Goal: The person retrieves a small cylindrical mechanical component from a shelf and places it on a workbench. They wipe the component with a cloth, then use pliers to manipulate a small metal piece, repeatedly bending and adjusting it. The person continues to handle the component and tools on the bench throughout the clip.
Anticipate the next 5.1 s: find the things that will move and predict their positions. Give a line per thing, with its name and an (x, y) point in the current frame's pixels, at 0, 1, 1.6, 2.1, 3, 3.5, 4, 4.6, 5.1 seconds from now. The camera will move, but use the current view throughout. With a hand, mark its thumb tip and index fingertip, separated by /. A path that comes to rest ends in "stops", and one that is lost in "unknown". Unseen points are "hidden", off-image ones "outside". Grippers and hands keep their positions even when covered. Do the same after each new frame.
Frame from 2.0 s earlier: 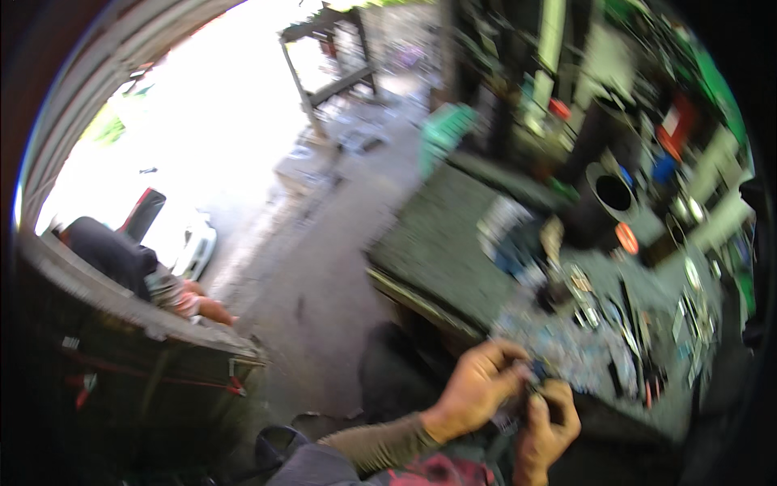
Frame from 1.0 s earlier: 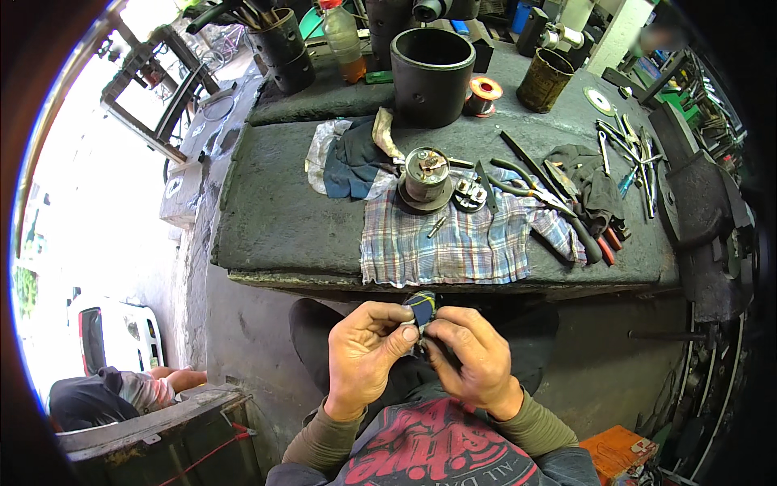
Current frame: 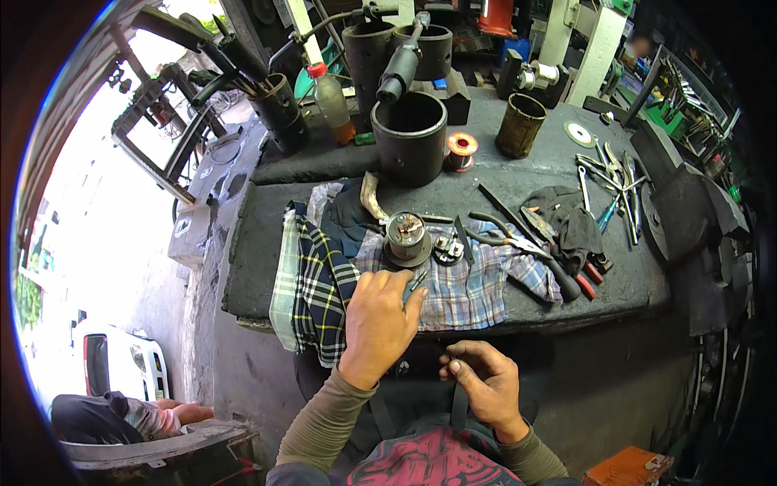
short metal pin: (419, 279) (418, 282) (435, 292) (436, 288) (439, 283) (438, 283) (434, 283) (438, 283) (441, 282)
left hand: (422, 292)/(411, 278) (413, 290)/(410, 283) (433, 296)/(433, 285) (433, 293)/(435, 272) (429, 291)/(431, 282) (430, 287)/(431, 278) (442, 288)/(436, 279) (447, 293)/(438, 283) (448, 291)/(441, 280)
right hand: (452, 364)/(448, 348) (459, 316)/(458, 299) (443, 300)/(442, 283) (444, 299)/(445, 283) (446, 297)/(448, 286) (445, 292)/(446, 283) (458, 250)/(453, 234) (420, 233)/(412, 218) (474, 292)/(473, 275)

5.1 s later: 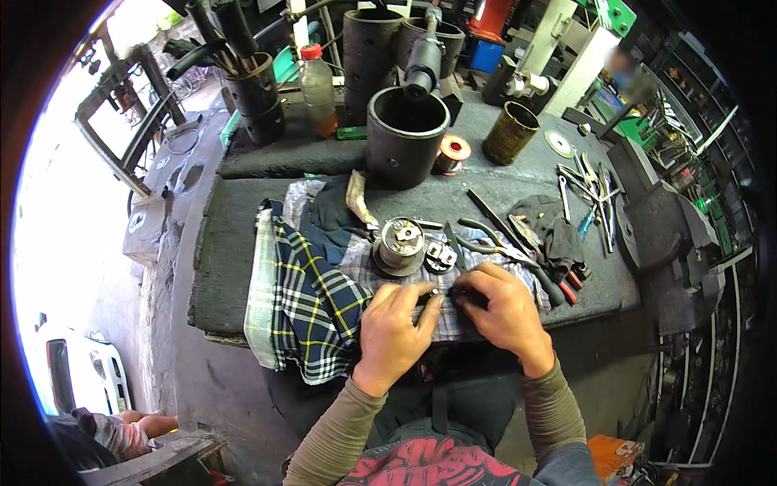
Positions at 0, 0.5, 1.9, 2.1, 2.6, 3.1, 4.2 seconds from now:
small copper contact plate: (407, 233) hidden (450, 282) (447, 287) (427, 293) (431, 297) (439, 297)
right hand: (462, 301)/(461, 284) (414, 236)/(411, 226) (457, 281)/(450, 272) (454, 285)/(446, 277) (437, 293)/(432, 282) (442, 298)/(436, 285) (451, 282)/(443, 269)

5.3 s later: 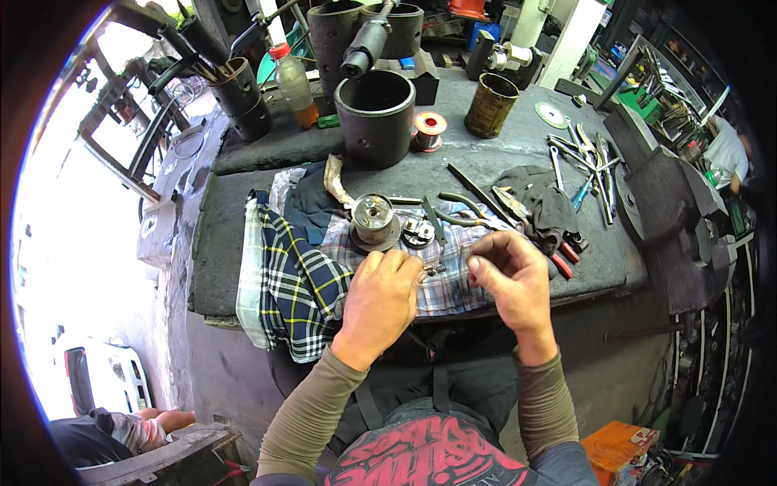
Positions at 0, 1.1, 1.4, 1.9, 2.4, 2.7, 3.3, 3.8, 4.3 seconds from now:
navy, white and yellow plaid cloth: (289, 282) (282, 266) (276, 285) (304, 334) (301, 325) (314, 338) (320, 338) (326, 339) (328, 335)
left hand: (419, 277)/(420, 265) (319, 290)/(314, 287) (246, 314)/(252, 296) (206, 328)/(229, 317) (310, 352)/(311, 326) (302, 358)/(314, 333) (320, 363)/(324, 339) (334, 358)/(335, 336) (318, 351)/(330, 331)
right hand: (469, 260)/(474, 252) (397, 334)/(395, 323) (392, 335)/(391, 325) (325, 368)/(319, 354) (328, 352)/(321, 339) (352, 362)/(340, 337) (332, 352)/(335, 343) (343, 345)/(346, 336) (357, 339)/(356, 328)

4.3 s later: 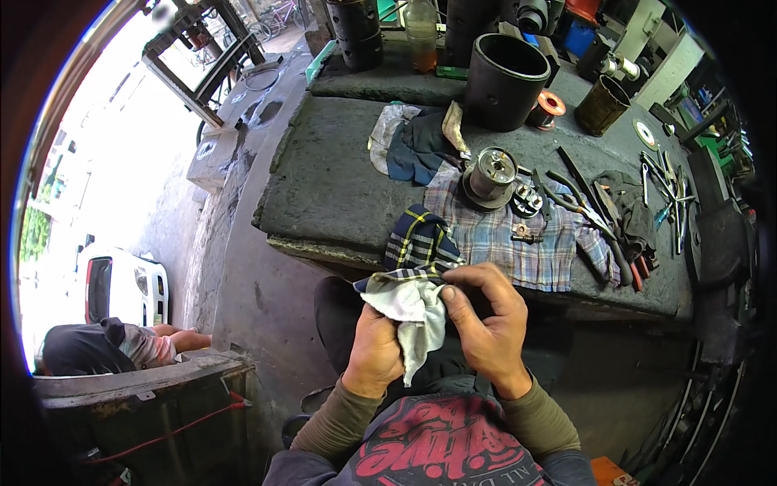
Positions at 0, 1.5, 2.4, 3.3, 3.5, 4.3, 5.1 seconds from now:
left hand: (395, 297)/(413, 278) (425, 309)/(436, 289) (422, 323)/(425, 289) (431, 315)/(431, 289) (433, 319)/(433, 290) (430, 305)/(427, 276) (422, 312)/(425, 278)
right hand: (449, 291)/(451, 279) (452, 317)/(453, 306) (455, 326)/(461, 301) (453, 324)/(452, 307) (454, 324)/(455, 305) (452, 320)/(455, 295) (461, 322)/(465, 295)

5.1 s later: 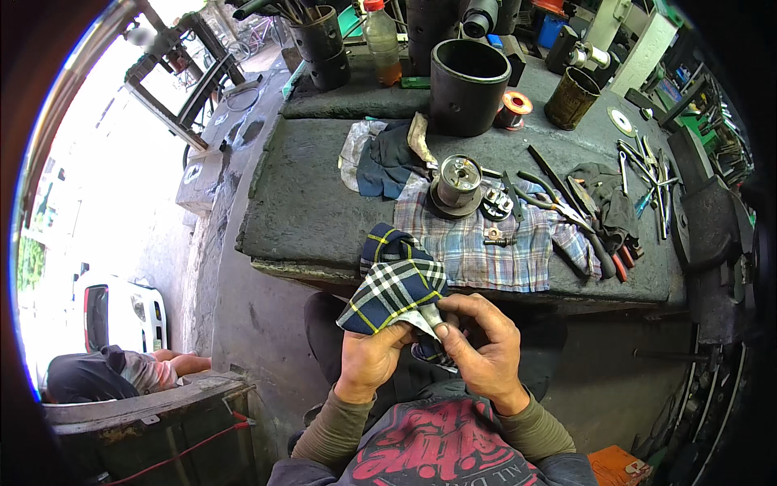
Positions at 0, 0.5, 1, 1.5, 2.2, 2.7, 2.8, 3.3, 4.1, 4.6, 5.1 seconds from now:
navy, white and yellow plaid cloth: (393, 286) (400, 289) (399, 289) (405, 294) (402, 296) (406, 300) (408, 301) (412, 285) (418, 283) (421, 281) (422, 288)
left hand: (400, 323)/(401, 290) (411, 334)/(403, 295) (406, 328)/(407, 291) (412, 329)/(414, 300) (413, 337)/(414, 304) (422, 330)/(424, 307) (427, 338)/(428, 316) (442, 319)/(456, 310) (447, 307)/(452, 298) (444, 312)/(434, 289) (439, 304)/(445, 294)
right hand: (437, 330)/(438, 304) (435, 338)/(435, 315) (436, 341)/(438, 323) (440, 340)/(441, 327) (437, 341)/(438, 329) (441, 341)/(442, 332) (443, 340)/(447, 332) (456, 327)/(460, 310) (467, 312)/(464, 298) (461, 318)/(454, 304) (456, 315)/(460, 299)

